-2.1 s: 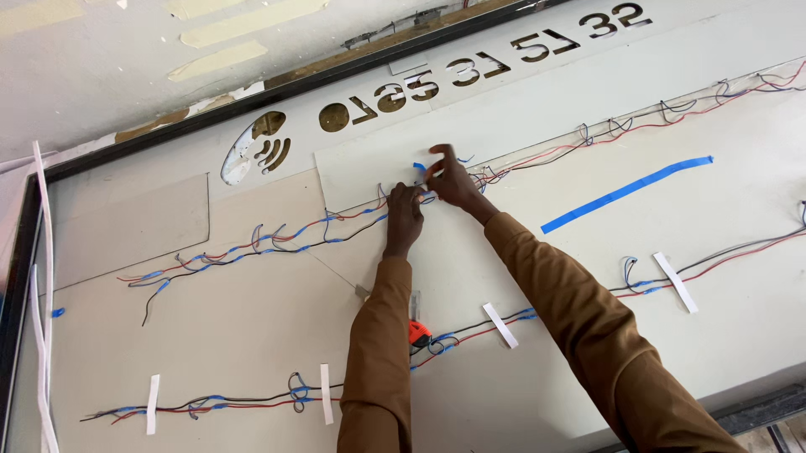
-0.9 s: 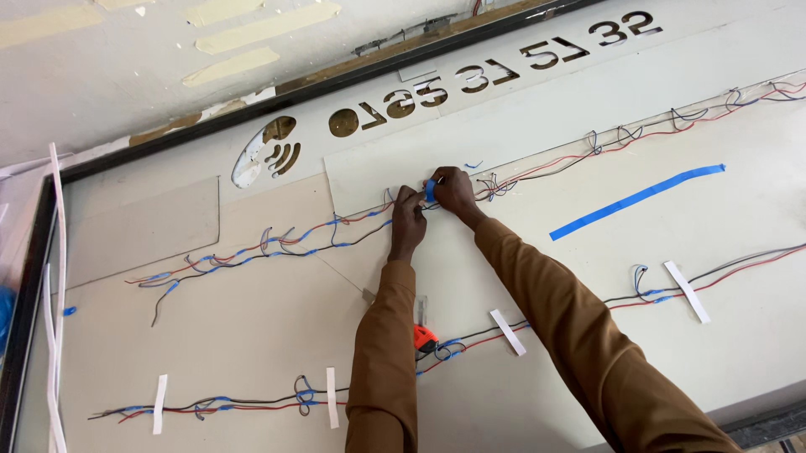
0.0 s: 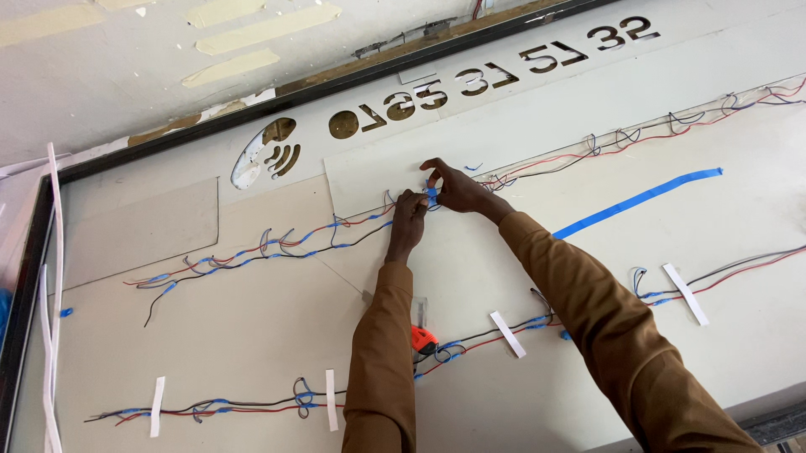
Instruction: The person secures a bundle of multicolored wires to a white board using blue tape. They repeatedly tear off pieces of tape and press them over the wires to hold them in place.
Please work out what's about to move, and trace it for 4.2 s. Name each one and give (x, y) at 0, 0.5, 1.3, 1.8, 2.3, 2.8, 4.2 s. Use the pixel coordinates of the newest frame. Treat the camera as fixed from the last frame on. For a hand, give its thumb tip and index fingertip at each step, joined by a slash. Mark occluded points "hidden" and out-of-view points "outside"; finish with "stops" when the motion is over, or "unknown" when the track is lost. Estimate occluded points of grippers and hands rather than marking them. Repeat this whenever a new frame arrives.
right hand: (433, 203)/(407, 164) (426, 204)/(409, 195) (436, 177)/(438, 173) (434, 196)/(415, 190) (434, 192)/(428, 201) (434, 185)/(443, 168) (429, 187)/(435, 170)

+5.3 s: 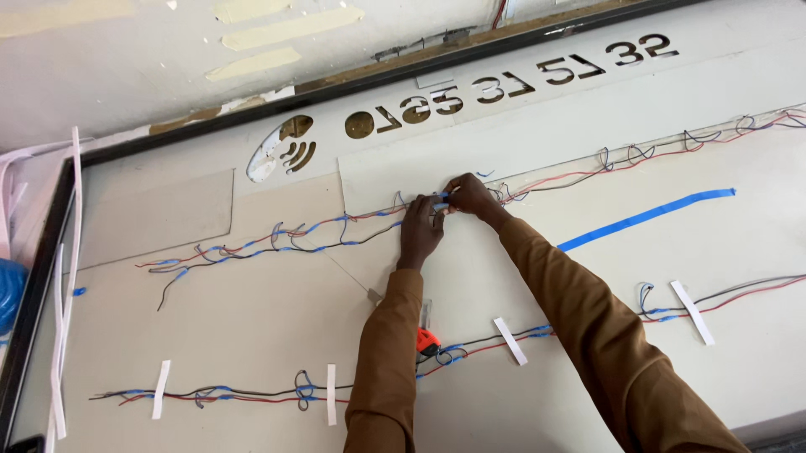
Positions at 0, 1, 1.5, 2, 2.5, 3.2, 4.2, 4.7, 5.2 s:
short piece of blue tape: (443, 199) (439, 201) (442, 198) (442, 216) (448, 213) (444, 216) (446, 214) (443, 212) (435, 211)
right hand: (436, 204)/(432, 201) (436, 195)/(428, 194) (432, 206)/(429, 200) (439, 214)/(444, 222) (440, 207)/(432, 200) (441, 217)/(438, 219) (437, 222)/(437, 199) (436, 212)/(437, 211) (432, 207)/(432, 210)

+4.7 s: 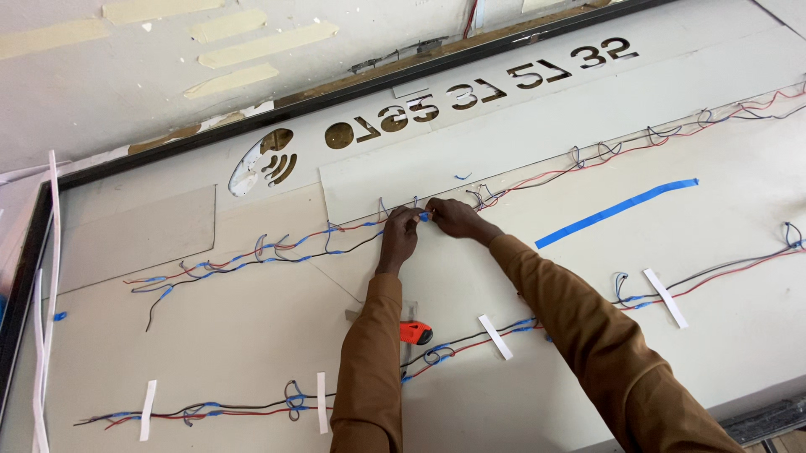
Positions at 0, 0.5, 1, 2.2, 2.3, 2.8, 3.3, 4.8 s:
left hand: (421, 210)/(436, 204) (414, 208)/(425, 212) (422, 220)/(424, 202) (424, 210)/(430, 213) (421, 205)/(428, 212) (426, 212)/(430, 210) (420, 212)/(429, 212) (495, 232)/(496, 229)
right hand: (417, 216)/(419, 215) (413, 212)/(414, 214) (418, 212)/(418, 217) (417, 218)/(418, 203) (417, 221)/(416, 206) (418, 217)/(416, 204) (419, 218)/(419, 204) (529, 244)/(515, 239)

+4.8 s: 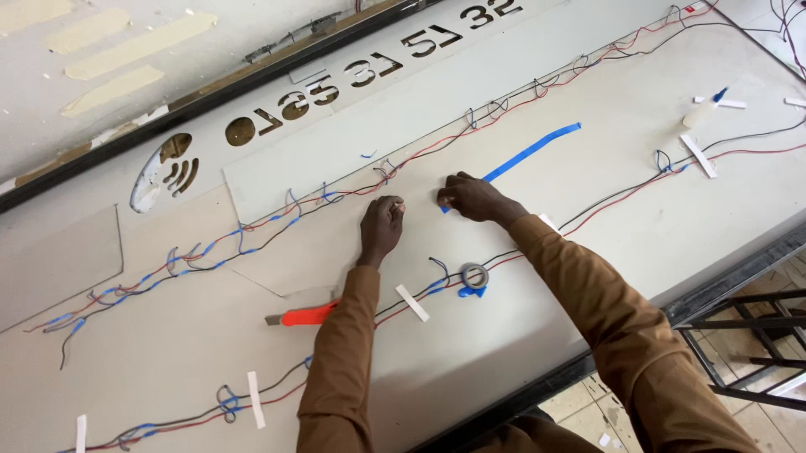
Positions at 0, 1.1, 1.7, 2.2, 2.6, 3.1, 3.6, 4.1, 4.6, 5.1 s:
short piece of blue tape: (447, 208) (448, 212) (473, 196) (486, 131) (480, 203) (439, 241) (388, 236) (364, 238) (346, 214) (342, 209)
left hand: (405, 203)/(407, 200) (408, 203)/(410, 202) (408, 206)/(411, 206) (418, 178)/(415, 175) (480, 189)/(476, 168) (431, 218)/(426, 215) (365, 213)/(362, 208) (340, 200)/(340, 200) (336, 195)/(334, 185) (332, 191)/(335, 175)
right hand: (441, 209)/(427, 207) (439, 217)/(434, 218) (451, 192)/(450, 195) (476, 128)/(474, 118) (460, 179)/(455, 166) (421, 215)/(411, 227) (374, 231)/(376, 237) (348, 229)/(348, 234) (328, 195)/(325, 195) (322, 191)/(322, 190)

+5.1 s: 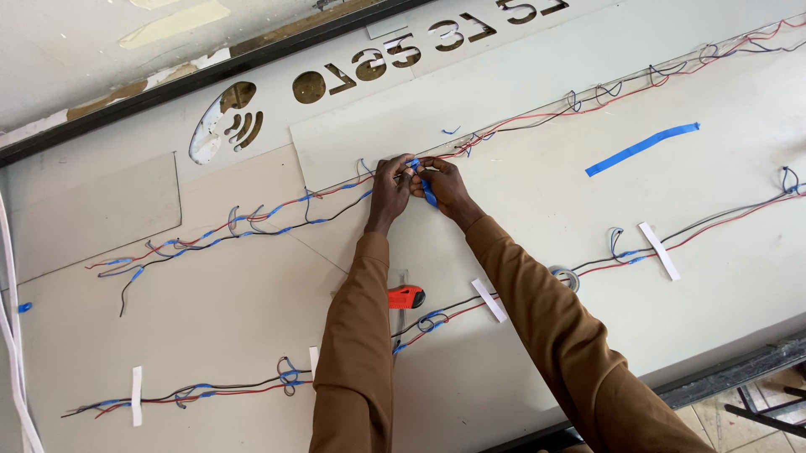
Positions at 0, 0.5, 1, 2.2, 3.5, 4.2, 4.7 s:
short piece of blue tape: (424, 185) (431, 197) (420, 141) (413, 157) (417, 180) (427, 163) (426, 173)
left hand: (417, 165)/(423, 147) (421, 169)/(432, 167) (426, 169)/(425, 173) (421, 170)/(424, 160) (418, 163)/(433, 163) (430, 174)/(434, 167) (428, 180)/(431, 187)
right hand: (406, 163)/(405, 161) (409, 174)/(408, 181) (419, 126)/(410, 138) (415, 160)/(414, 166) (413, 171)/(399, 168) (418, 138)/(421, 167) (436, 176)/(421, 155)

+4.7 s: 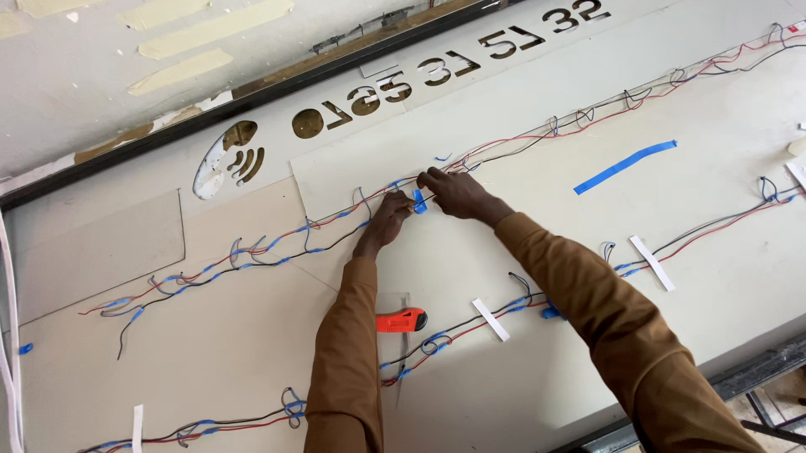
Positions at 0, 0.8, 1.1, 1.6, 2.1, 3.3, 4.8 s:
left hand: (421, 208)/(425, 214) (426, 206)/(422, 200) (421, 203)/(425, 200) (420, 200)/(427, 201) (413, 197)/(425, 200) (420, 207)/(429, 205) (420, 211)/(427, 195)
right hand: (428, 203)/(413, 184) (409, 196)/(409, 203) (413, 187)/(415, 200) (415, 196)/(419, 192) (415, 198)/(407, 198) (425, 209)/(414, 200) (423, 214)/(410, 199)

